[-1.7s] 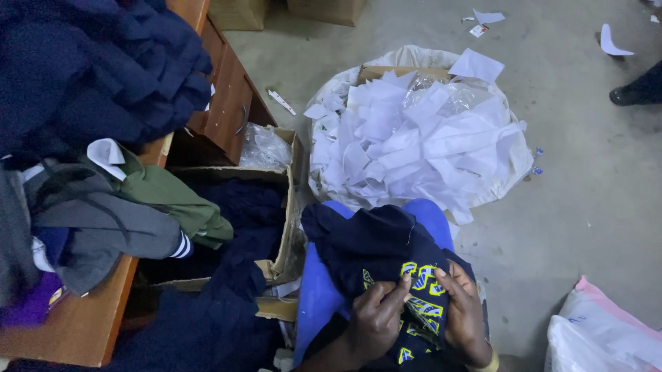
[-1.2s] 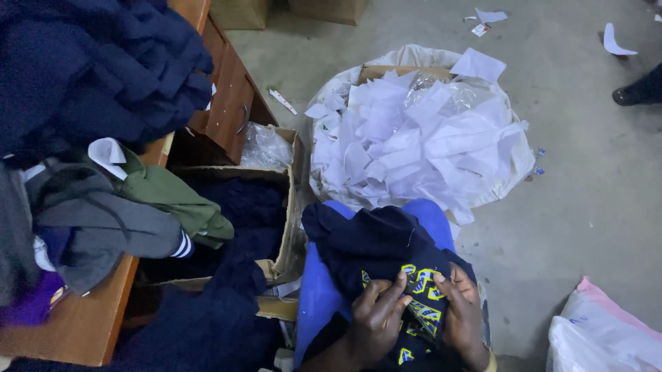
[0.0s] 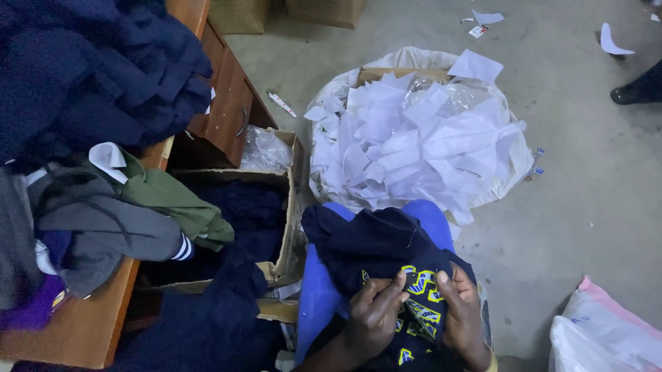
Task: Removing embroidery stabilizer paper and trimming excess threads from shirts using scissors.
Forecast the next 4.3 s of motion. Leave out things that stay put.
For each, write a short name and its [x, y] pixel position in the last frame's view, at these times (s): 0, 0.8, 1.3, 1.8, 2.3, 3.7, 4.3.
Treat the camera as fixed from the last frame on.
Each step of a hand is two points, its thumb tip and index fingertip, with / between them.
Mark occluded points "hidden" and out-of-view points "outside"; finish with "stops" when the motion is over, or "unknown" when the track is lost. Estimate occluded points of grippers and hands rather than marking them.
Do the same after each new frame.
navy shirt with embroidered ISK LIONS lettering: [398, 262] [404, 265] [405, 271] [409, 273] [408, 272] [417, 282] [418, 284]
small purple thread snips: [405, 286] [392, 279] [377, 271] [382, 272] [381, 271] [393, 277] [394, 276]
left hand: [402, 292]/[401, 275] [394, 282]/[392, 263] [388, 272]/[393, 263] [391, 269]/[399, 264] [389, 270]/[397, 265] [405, 281]/[415, 274] [400, 277]/[414, 273]
right hand: [439, 273]/[433, 265] [428, 288]/[422, 282] [434, 295]/[429, 293] [439, 292]/[453, 294] [438, 291]/[453, 294] [439, 272]/[461, 300] [438, 274]/[469, 303]

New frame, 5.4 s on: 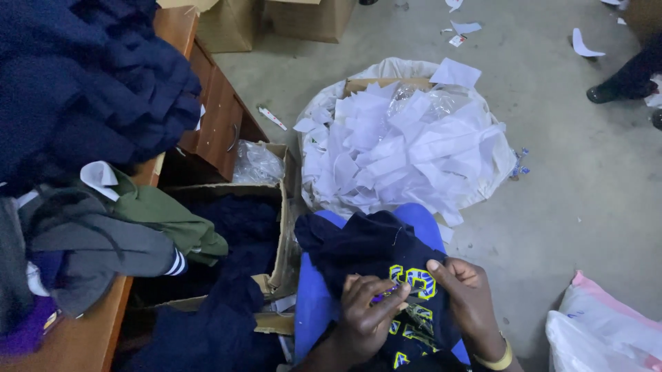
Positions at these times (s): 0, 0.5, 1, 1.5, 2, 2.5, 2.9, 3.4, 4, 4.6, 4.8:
small purple thread snips: [389, 293] [414, 310] [399, 283] [388, 263] [424, 297] [409, 276] [411, 278] [408, 281] [406, 284] [411, 287] [412, 287]
left hand: [406, 295]/[407, 284] [423, 311]/[418, 291] [426, 306]/[423, 293] [388, 262]/[390, 249] [426, 309]/[430, 295] [401, 284]/[402, 269] [404, 284]/[405, 272] [402, 290]/[398, 275] [403, 292]/[396, 276] [407, 292]/[403, 278] [409, 292]/[406, 279]
right hand: [429, 262]/[457, 288] [438, 256]/[464, 291] [453, 261]/[463, 301] [410, 285]/[409, 265] [435, 275]/[416, 251] [445, 272]/[437, 263] [450, 268]/[449, 263] [453, 276]/[445, 268] [454, 274]/[436, 273] [444, 276]/[437, 262] [440, 275]/[433, 262]

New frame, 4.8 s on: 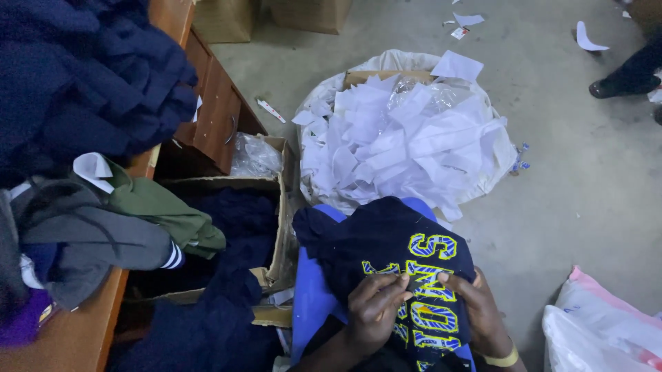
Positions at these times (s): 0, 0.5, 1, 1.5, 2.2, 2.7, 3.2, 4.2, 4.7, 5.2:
small purple thread snips: [411, 284] [418, 293] [418, 294] [422, 290] [405, 290] [404, 290] [403, 290] [416, 303] stops
left hand: [408, 289]/[406, 276] [415, 303]/[412, 287] [408, 296]/[411, 286] [419, 302]/[418, 288] [403, 293]/[400, 279] [399, 293]/[398, 281] [398, 294]/[398, 286] [413, 308]/[413, 296] [410, 310]/[410, 296] [411, 311]/[412, 304]
right hand: [439, 273]/[432, 259] [433, 270]/[428, 262] [433, 271]/[428, 261] [430, 266]/[420, 258] [439, 294]/[441, 258] [441, 300]/[444, 264] [448, 258]/[425, 253] [452, 275]/[447, 266] [450, 288]/[449, 278] [451, 285]/[449, 280]

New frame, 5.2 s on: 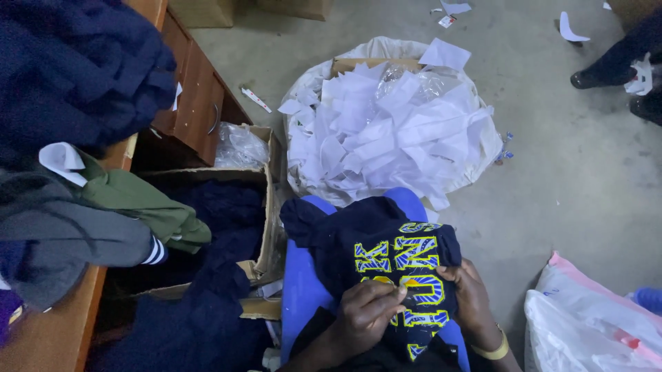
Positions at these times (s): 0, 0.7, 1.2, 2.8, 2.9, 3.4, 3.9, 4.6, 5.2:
navy shirt with embroidered ISK LIONS lettering: [392, 260] [393, 255] [389, 261] [486, 242] [458, 247] [425, 242] [427, 250] [435, 251] [437, 257]
small purple thread snips: [408, 297] [389, 274] [412, 297] [386, 292] [394, 301] [418, 295] [418, 290] [426, 294] [415, 289]
left hand: [403, 300]/[405, 294] [396, 281]/[395, 266] [406, 304]/[407, 290] [396, 296]/[396, 279] [410, 305]/[408, 285] [414, 302]/[412, 285] [415, 295]/[416, 280] [422, 301]/[421, 286] [418, 295]/[416, 278]
right hand: [442, 273]/[439, 268] [416, 289]/[410, 265] [423, 266]/[416, 252] [482, 271]/[497, 254] [450, 284]/[462, 262] [437, 273]/[454, 245] [450, 262]/[446, 242] [451, 267]/[450, 255] [466, 265]/[454, 245]

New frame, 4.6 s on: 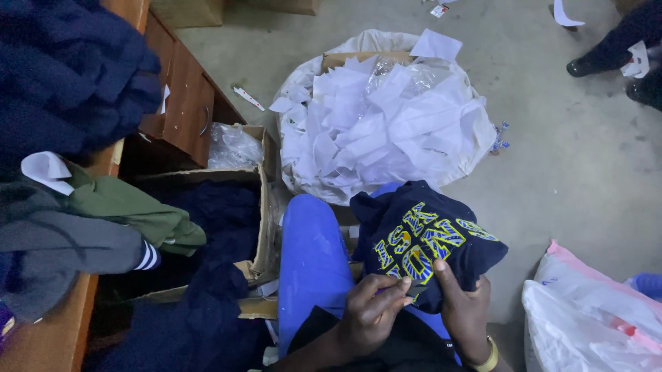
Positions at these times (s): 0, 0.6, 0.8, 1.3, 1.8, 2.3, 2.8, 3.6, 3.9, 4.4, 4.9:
navy shirt with embroidered ISK LIONS lettering: [422, 246] [425, 251] [432, 271] [394, 251] [399, 255] [397, 256] [394, 257] [390, 259] [389, 259] [397, 263] [403, 254]
small purple thread snips: [413, 289] [402, 285] [412, 320] [397, 277] [414, 283] [410, 278] [415, 296] [414, 297] [416, 296] [378, 269] [398, 286]
left hand: [410, 296]/[407, 281] [405, 290]/[402, 273] [410, 326]/[411, 305] [409, 278]/[406, 262] [413, 288]/[411, 273] [407, 283]/[409, 271] [409, 301]/[411, 288] [408, 302]/[413, 292] [407, 300]/[415, 293] [383, 270]/[384, 255] [396, 290]/[399, 278]
right hand: [438, 261]/[438, 249] [453, 259]/[442, 239] [470, 269]/[442, 250] [437, 263]/[423, 239] [435, 260]/[427, 248] [427, 252]/[420, 241] [420, 244]/[412, 240] [418, 240]/[415, 238] [420, 240]/[421, 241] [402, 294]/[395, 275] [426, 260]/[416, 248]

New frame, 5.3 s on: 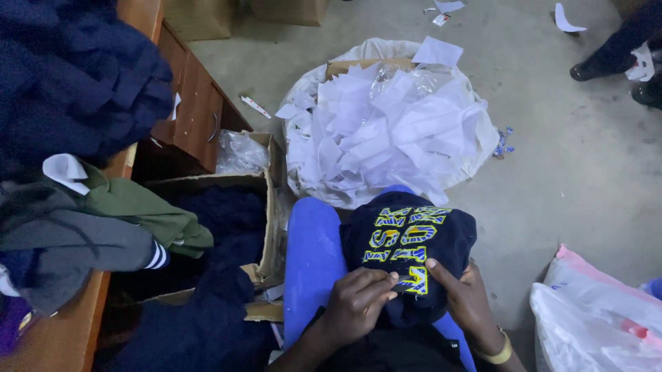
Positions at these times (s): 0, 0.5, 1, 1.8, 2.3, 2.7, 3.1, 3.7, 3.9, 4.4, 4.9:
small purple thread snips: [399, 286] [400, 292] [404, 294] [402, 296] [399, 296] [398, 298] [390, 298] [397, 300] [393, 301] [396, 299] [354, 267]
left hand: [395, 290]/[398, 276] [395, 296]/[398, 284] [399, 299]/[405, 289] [392, 299]/[399, 291] [391, 300]/[398, 290] [390, 302]/[394, 293] [382, 304]/[387, 293] [385, 305]/[393, 297] [383, 305]/[389, 297] [388, 305]/[396, 296] [369, 271]/[361, 246]
right hand: [428, 259]/[421, 246] [424, 265]/[413, 251] [422, 274]/[412, 264] [421, 279]/[414, 267] [420, 257]/[412, 251] [414, 260]/[423, 270] [413, 264]/[420, 268] [409, 266]/[416, 270] [411, 264]/[416, 268] [409, 268]/[406, 259] [429, 307]/[420, 281]

